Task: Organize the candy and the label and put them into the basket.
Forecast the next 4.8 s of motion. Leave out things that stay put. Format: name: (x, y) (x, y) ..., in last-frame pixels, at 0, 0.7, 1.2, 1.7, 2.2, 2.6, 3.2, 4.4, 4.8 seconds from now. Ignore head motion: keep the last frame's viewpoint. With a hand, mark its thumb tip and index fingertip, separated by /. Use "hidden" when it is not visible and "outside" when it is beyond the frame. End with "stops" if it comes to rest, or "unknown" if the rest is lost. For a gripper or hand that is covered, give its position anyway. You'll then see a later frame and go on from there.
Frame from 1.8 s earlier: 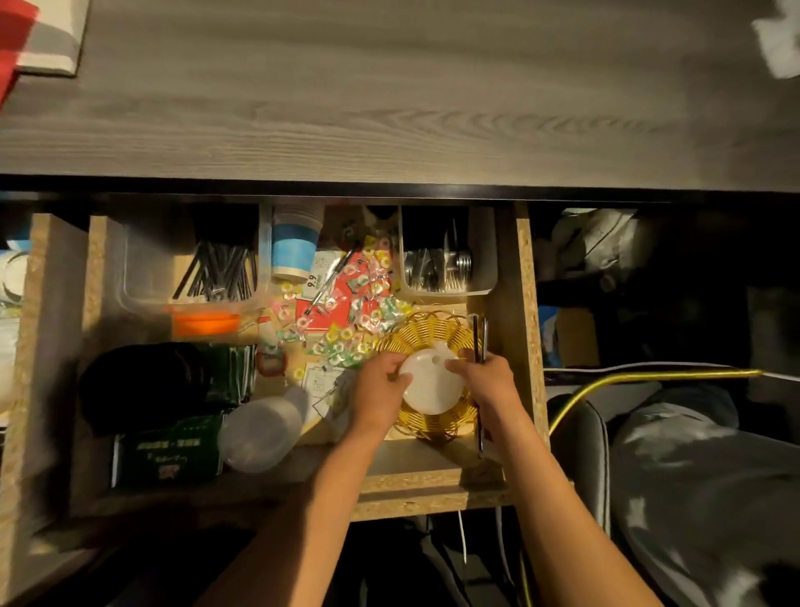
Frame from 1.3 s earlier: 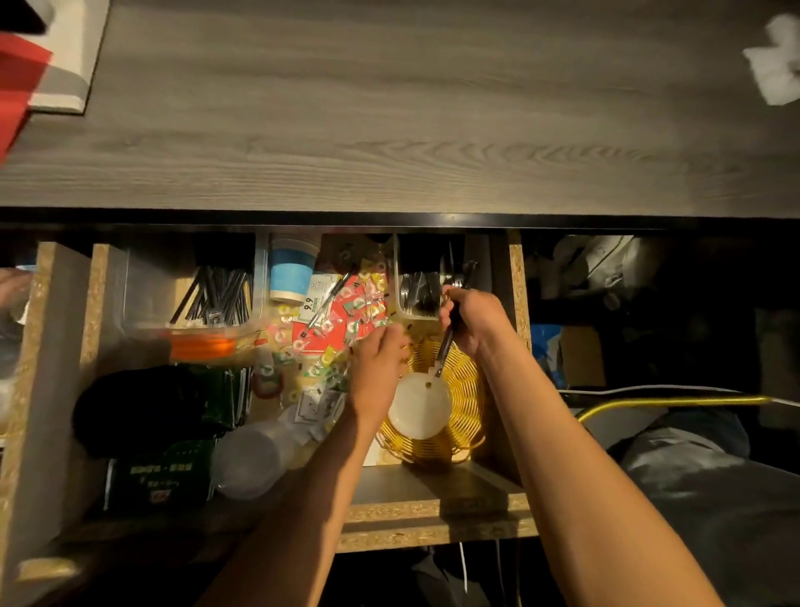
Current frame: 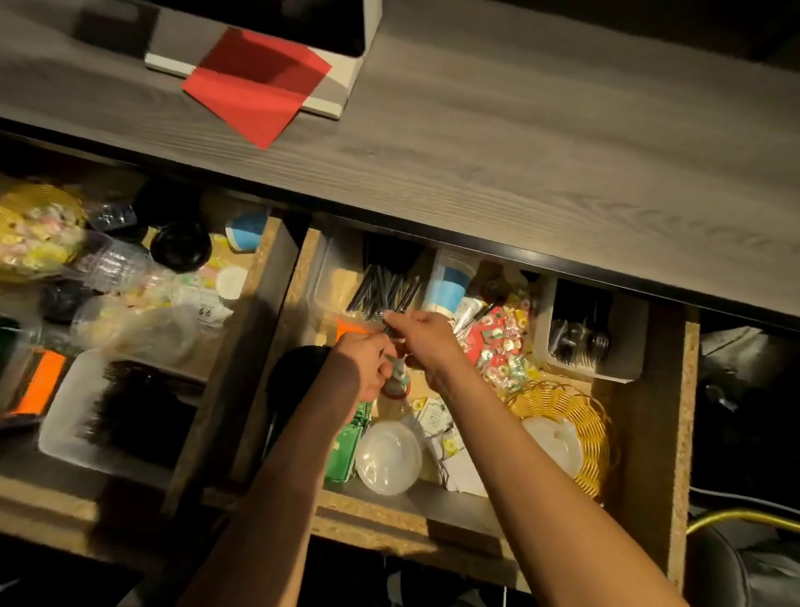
translucent plastic cup lid: (552, 447) (552, 447) (552, 447) (552, 447) (552, 447) (552, 447) (552, 447) (551, 451) (568, 440)
handful of wrapped candies: hidden hidden (414, 381) (443, 388) (465, 385) (488, 369) (489, 384) (605, 435) (605, 435)
left hand: (386, 339)/(397, 355) (377, 294)/(390, 286) (388, 373)/(410, 372) (402, 365)/(412, 386) (439, 382)/(455, 390) (418, 373)/(419, 370) (444, 370)/(459, 381) (533, 411)/(535, 408) (561, 428)/(554, 404)
right hand: (386, 315)/(392, 330) (452, 341)/(437, 356) (407, 369)/(411, 352) (445, 374)/(440, 373) (474, 383)/(471, 376) (461, 384)/(490, 344) (479, 372)/(476, 367) (564, 445)/(585, 422) (577, 430)/(580, 419)

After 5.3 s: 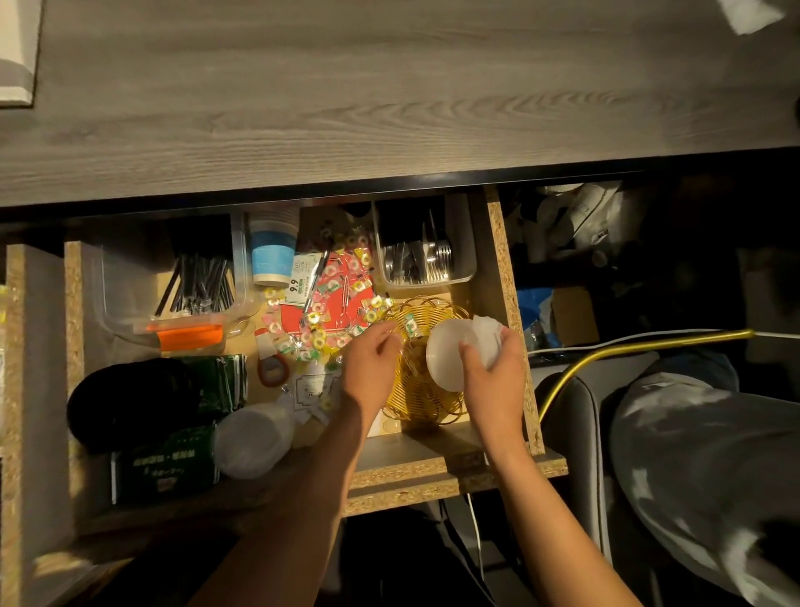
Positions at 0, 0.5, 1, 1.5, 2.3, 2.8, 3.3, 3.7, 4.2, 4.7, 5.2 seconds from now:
translucent plastic cup lid: (461, 353) (362, 334) (342, 354) (343, 347) (352, 346) (342, 335) (358, 361) (305, 368) (206, 357) (208, 356) (212, 348)
bunch of white label cards: (318, 393) (318, 393) (318, 393) (318, 393) (318, 393) (318, 393) (318, 393) (318, 393) (318, 393) (338, 404) (322, 337)
handful of wrapped candies: (414, 328) (423, 331) (429, 333) (429, 336) (437, 332) (443, 355) stops
left hand: (396, 332)/(395, 317) (346, 322)/(333, 308) (329, 349)/(315, 330) (329, 343)/(316, 325) (342, 339)/(326, 321) (330, 330)/(312, 313) (349, 342)/(342, 319) (297, 351)/(289, 320) (201, 351)/(188, 323) (209, 346)/(193, 318) (210, 347)/(202, 323)
right hand: (467, 338)/(495, 319) (431, 308)/(413, 320) (407, 365)/(423, 338) (435, 344)/(422, 351) (435, 335)/(432, 344) (425, 230)/(418, 234) (366, 337)/(371, 312) (317, 338)/(313, 325) (300, 395)/(297, 360) (338, 415)/(321, 373) (302, 335)/(316, 325)

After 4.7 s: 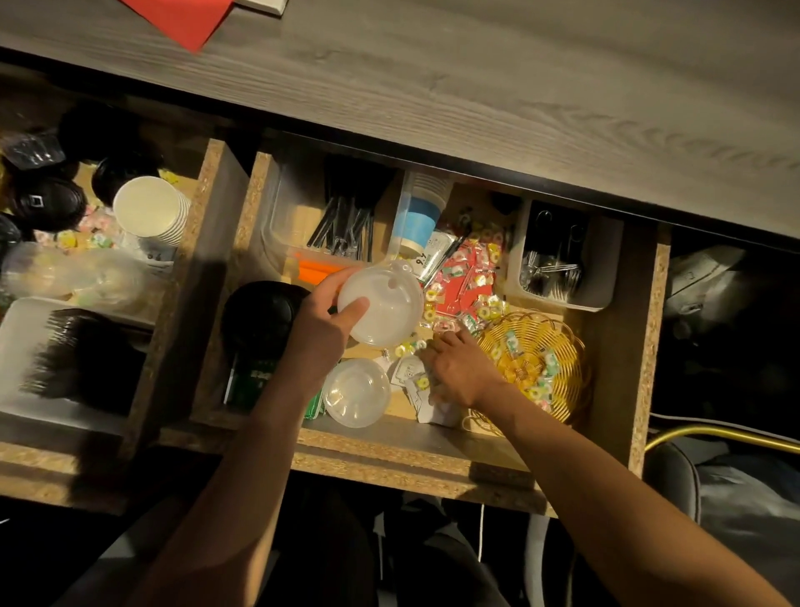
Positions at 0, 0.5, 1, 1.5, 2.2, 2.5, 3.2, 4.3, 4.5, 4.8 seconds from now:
translucent plastic cup lid: (381, 304) (380, 298) (401, 299) (385, 304) (434, 328) (437, 366) (414, 392) stops
red and white bottle opener: (378, 323) (378, 323) (378, 323) (378, 323) (378, 323) (378, 323) (378, 323) (382, 322) (380, 322) (404, 321)
bunch of white label cards: (425, 386) (442, 319) (461, 293) (451, 288) stops
left hand: (363, 293)/(359, 263) (363, 294)/(358, 269) (384, 293)/(379, 265) (367, 297)/(358, 267) (421, 317)/(422, 289) (405, 310)/(414, 298) (369, 334)/(384, 331) (349, 307)/(370, 323) (357, 311)/(368, 327) (398, 298)/(407, 307)
right hand: (425, 396)/(417, 351) (433, 311)/(443, 306) (483, 303)/(494, 284) (421, 365)/(416, 353) (473, 295)/(471, 288) (443, 356)/(456, 335) (422, 393)/(429, 356) (406, 331)/(405, 331) (385, 328)/(391, 332) (416, 323)/(415, 324)

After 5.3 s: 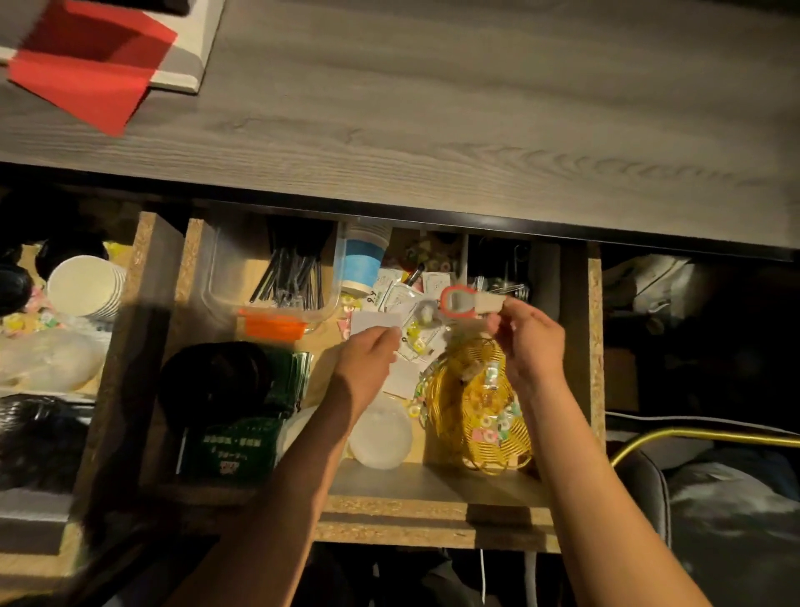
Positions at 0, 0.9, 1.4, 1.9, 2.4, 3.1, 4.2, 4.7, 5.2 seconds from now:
red and white bottle opener: (472, 302) (513, 262) stops
bunch of white label cards: (400, 328) (392, 327) (391, 333) (333, 357) (338, 348) (435, 339) (375, 294) (395, 258) (415, 271)
left hand: (396, 331)/(407, 337) (360, 317)/(357, 311) (372, 311)/(372, 329) (329, 326)/(348, 321) (346, 312)/(357, 318) (426, 318)/(447, 312) (388, 244)/(418, 271) (406, 203)/(388, 223) (309, 191)/(376, 228)
right hand: (502, 308)/(496, 305) (412, 337)/(428, 303) (430, 311)/(430, 326) (412, 340)/(421, 325) (424, 344)/(418, 353) (465, 342)/(462, 330) (472, 218)/(466, 170) (427, 187)/(412, 185) (486, 256)/(472, 248)

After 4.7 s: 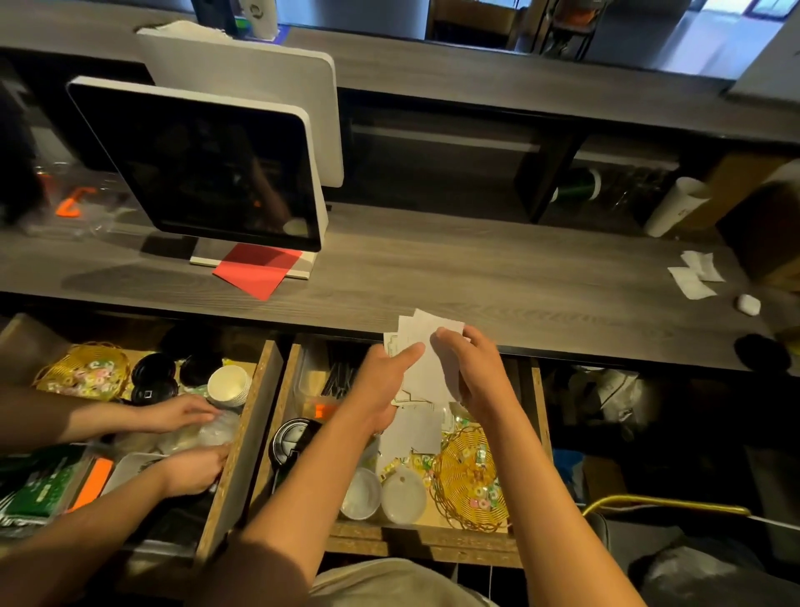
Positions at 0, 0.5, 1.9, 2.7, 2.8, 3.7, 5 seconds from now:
bunch of white label cards: (425, 355) (431, 362) (413, 429) (372, 439) (371, 438) (412, 415) (411, 409)
left hand: (430, 338)/(421, 344) (396, 334)/(417, 346) (424, 424)/(436, 414) (378, 425)/(387, 428) (378, 425)/(386, 426) (409, 402)/(421, 399) (418, 390)/(409, 371)
right hand: (435, 333)/(430, 332) (457, 356)/(452, 354) (437, 379)/(409, 384) (397, 431)/(420, 408) (403, 429)/(419, 414) (406, 438)/(410, 412) (450, 401)/(425, 396)

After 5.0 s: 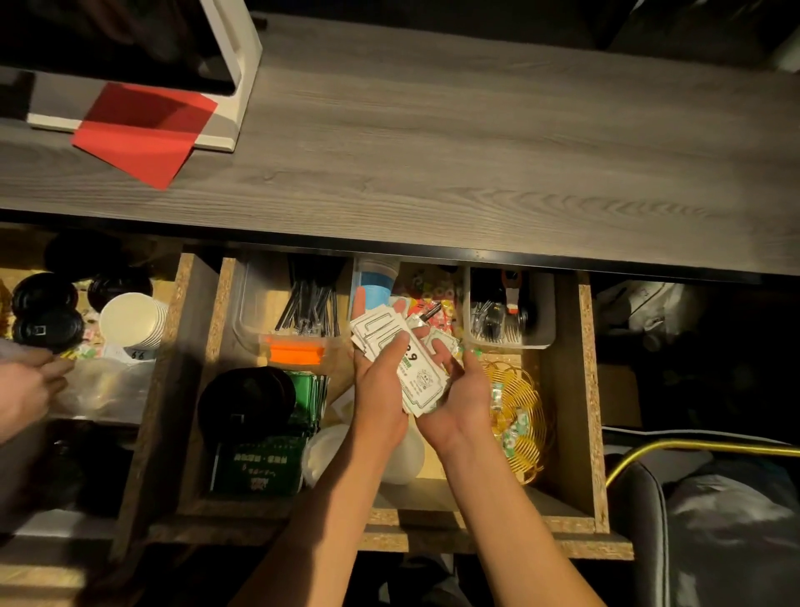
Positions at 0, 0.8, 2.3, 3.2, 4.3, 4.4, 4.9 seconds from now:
bunch of white label cards: (402, 358) (390, 351) (344, 354) (280, 375) (364, 371) (374, 371) (371, 374)
single white label card: (344, 403) hidden hidden (350, 385) (356, 375) (366, 373) (373, 375)
left hand: (412, 332)/(399, 302) (382, 315)/(392, 306) (350, 334)/(338, 301) (291, 350)/(290, 327) (366, 332)/(383, 329) (370, 325)/(387, 326) (383, 354)/(385, 342)
right hand: (462, 344)/(423, 336) (458, 330)/(437, 323) (385, 330)/(354, 333) (373, 387)/(374, 388) (392, 390)/(382, 389) (406, 375)/(393, 362) (439, 355)/(443, 339)

